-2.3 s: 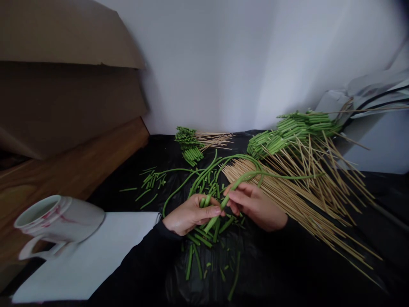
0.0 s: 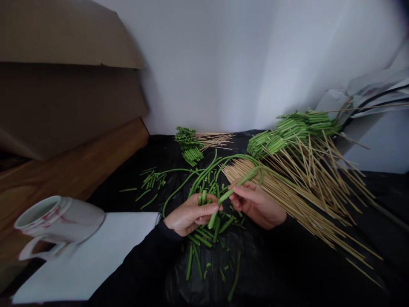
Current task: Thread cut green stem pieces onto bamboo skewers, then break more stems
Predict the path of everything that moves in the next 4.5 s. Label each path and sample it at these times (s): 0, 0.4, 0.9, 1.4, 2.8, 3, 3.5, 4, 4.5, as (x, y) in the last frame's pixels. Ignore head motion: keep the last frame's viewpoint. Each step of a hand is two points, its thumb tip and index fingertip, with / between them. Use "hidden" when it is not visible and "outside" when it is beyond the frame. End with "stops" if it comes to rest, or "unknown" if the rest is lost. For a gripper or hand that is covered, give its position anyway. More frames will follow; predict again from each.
long green garlic stem: (249, 176) (259, 182) (257, 189) (252, 180) (259, 190) (259, 192) (253, 195) (252, 184) (251, 175)
handful of short green stem pieces: (203, 200) (199, 193) (192, 194) (202, 205) (200, 199) (200, 198) (197, 197) (201, 206) (202, 210)
left hand: (221, 206)/(220, 210) (216, 190)/(215, 197) (198, 177)/(199, 184) (219, 201)/(217, 209) (216, 191)/(214, 199) (215, 189)/(213, 198) (204, 180)/(205, 187) (217, 196)/(218, 205) (218, 197)/(220, 211)
right hand: (234, 187)/(232, 191) (230, 190)/(230, 188) (222, 199)/(222, 197) (224, 197)/(226, 205) (230, 190)/(230, 188) (227, 190)/(227, 188) (221, 196)/(221, 194) (224, 196)/(224, 202) (231, 186)/(232, 192)

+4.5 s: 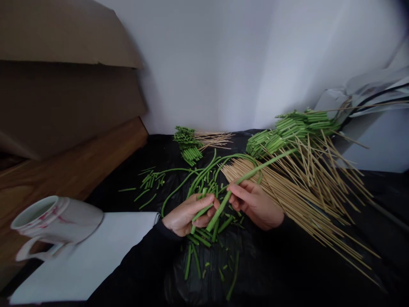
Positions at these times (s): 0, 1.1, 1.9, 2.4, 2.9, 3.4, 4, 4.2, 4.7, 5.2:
long green garlic stem: (249, 175) (256, 187) (246, 191) (238, 184) (237, 190) (243, 182) (240, 195) (241, 193) (229, 193) (228, 191)
handful of short green stem pieces: (200, 210) (200, 200) (192, 198) (199, 204) (198, 213) (199, 206) (190, 198) (195, 203) (200, 211) (201, 213)
left hand: (217, 197)/(218, 211) (216, 191)/(214, 197) (199, 181)/(201, 189) (220, 202)/(214, 202) (213, 201)/(219, 213) (219, 202)/(216, 206) (198, 180)/(199, 186) (205, 187)/(208, 193) (219, 205)/(220, 206) (220, 204)/(222, 212)
right hand: (230, 186)/(231, 192) (226, 191)/(230, 193) (222, 198)/(224, 198) (230, 188)/(231, 189) (232, 194)/(232, 198) (233, 187)/(233, 190) (218, 205)/(217, 202) (222, 203)/(220, 200) (231, 188)/(227, 190) (228, 191)/(222, 191)

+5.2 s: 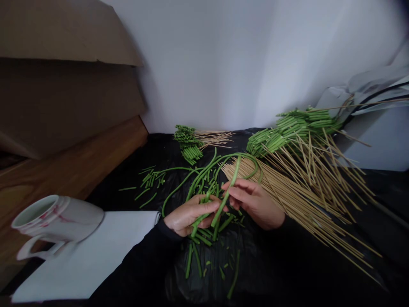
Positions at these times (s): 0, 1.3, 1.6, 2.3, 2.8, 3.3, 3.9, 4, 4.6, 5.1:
long green garlic stem: (229, 190) (230, 194) (226, 197) (222, 201) (223, 196) (215, 195) (218, 197) hidden hidden hidden
long curved green garlic stem: (187, 176) (187, 176) (187, 176) (187, 176) (187, 176) (187, 176) (187, 176) (187, 176) (187, 176) (196, 157)
handful of short green stem pieces: (201, 211) (197, 200) (187, 194) (199, 211) (201, 208) (186, 191) (192, 185) (197, 184) (206, 200) hidden
left hand: (221, 203)/(222, 211) (205, 183)/(207, 189) (195, 177)/(198, 181) (218, 198)/(215, 205) (219, 201)/(216, 205) (193, 173)/(193, 177) (203, 179)/(201, 172) (207, 182)/(206, 173) (191, 180)/(189, 182) (186, 172)/(188, 176)
right hand: (229, 190)/(222, 189) (222, 196)/(226, 195) (219, 202)/(221, 199) (226, 193)/(225, 194) (226, 193)/(227, 192) (221, 196)/(223, 196) (225, 192)/(219, 188) (224, 193)/(218, 188) (230, 196)/(219, 192) (230, 192)/(221, 189)

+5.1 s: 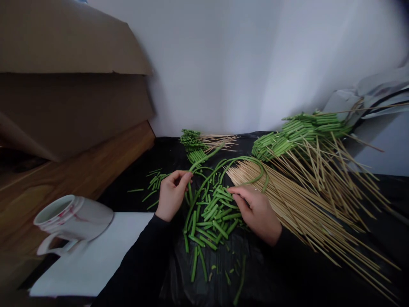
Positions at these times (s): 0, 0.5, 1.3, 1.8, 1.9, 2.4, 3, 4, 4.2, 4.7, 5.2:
long curved green garlic stem: (202, 160) (206, 160) (244, 169) (248, 181) (259, 178) (262, 183) (286, 164) (267, 169) (268, 168) (266, 164) (306, 193)
left hand: (193, 175)/(194, 179) (214, 187)/(216, 191) (182, 172)/(180, 169) (204, 182)/(204, 176) (208, 185)/(208, 178) (218, 199)/(221, 188) (225, 204)/(222, 213) (215, 189)/(224, 204) (225, 204)/(225, 214) (225, 212)/(226, 222) (213, 189)/(215, 194)
right hand: (235, 196)/(227, 192) (216, 218)/(214, 210) (268, 176)/(261, 159) (251, 183)/(245, 178) (235, 194)/(230, 197) (244, 181)/(243, 185) (241, 183)/(246, 193) (232, 192)/(236, 200) (231, 195)/(235, 200) (236, 190)/(239, 195) unknown

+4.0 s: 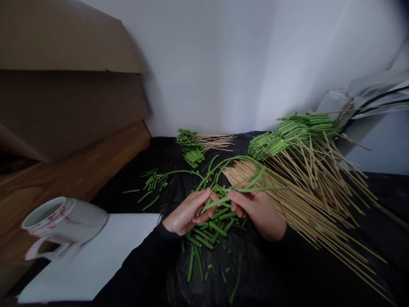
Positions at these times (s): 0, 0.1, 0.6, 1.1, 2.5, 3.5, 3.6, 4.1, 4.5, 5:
long curved green garlic stem: (262, 169) (263, 168) (261, 164) (299, 192) (298, 206) (310, 235) (309, 241) (299, 254) (293, 262) (296, 226)
small bunch of green stem pieces: hidden hidden hidden hidden hidden hidden hidden hidden (209, 198) (204, 208)
left hand: (211, 189)/(220, 204) (221, 204)/(221, 214) (221, 212)/(222, 222) (209, 190)/(211, 194) (221, 207)/(221, 217) (214, 191)/(215, 196) (214, 191)/(215, 196) (215, 190)/(211, 199) (211, 186)/(213, 191) (213, 191)/(219, 203)

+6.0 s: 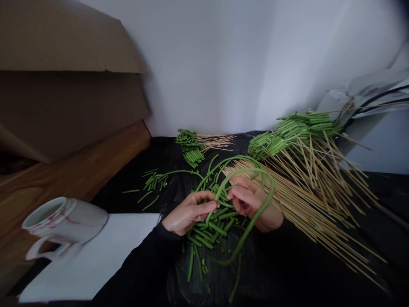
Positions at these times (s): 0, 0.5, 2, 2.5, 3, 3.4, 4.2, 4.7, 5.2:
long curved green garlic stem: (272, 186) (289, 232) (281, 230) (273, 228) (265, 212) (287, 203) (290, 193) (274, 213) (267, 211)
small bunch of green stem pieces: (203, 200) (202, 196) (206, 208) (189, 196) (203, 209) (197, 203) (201, 212) (198, 207) (197, 211)
thin green stem offcut: (238, 279) (238, 279) (238, 279) (238, 279) (238, 279) (238, 279) (238, 279) (244, 294) hidden
left hand: (219, 203)/(217, 206) (205, 186)/(205, 188) (216, 196)/(215, 201) (201, 184)/(197, 192) (218, 198)/(213, 206) (208, 189)/(205, 201) (215, 201)/(213, 207) (209, 195)/(208, 203) (210, 200)/(212, 205)
right hand: (232, 187)/(230, 181) (225, 202)/(227, 202) (231, 191)/(230, 191) (226, 197)/(224, 197) (236, 185)/(230, 185) (248, 171)/(239, 174) (233, 191)/(233, 196) (260, 282)/(254, 282) (226, 189)/(222, 182)

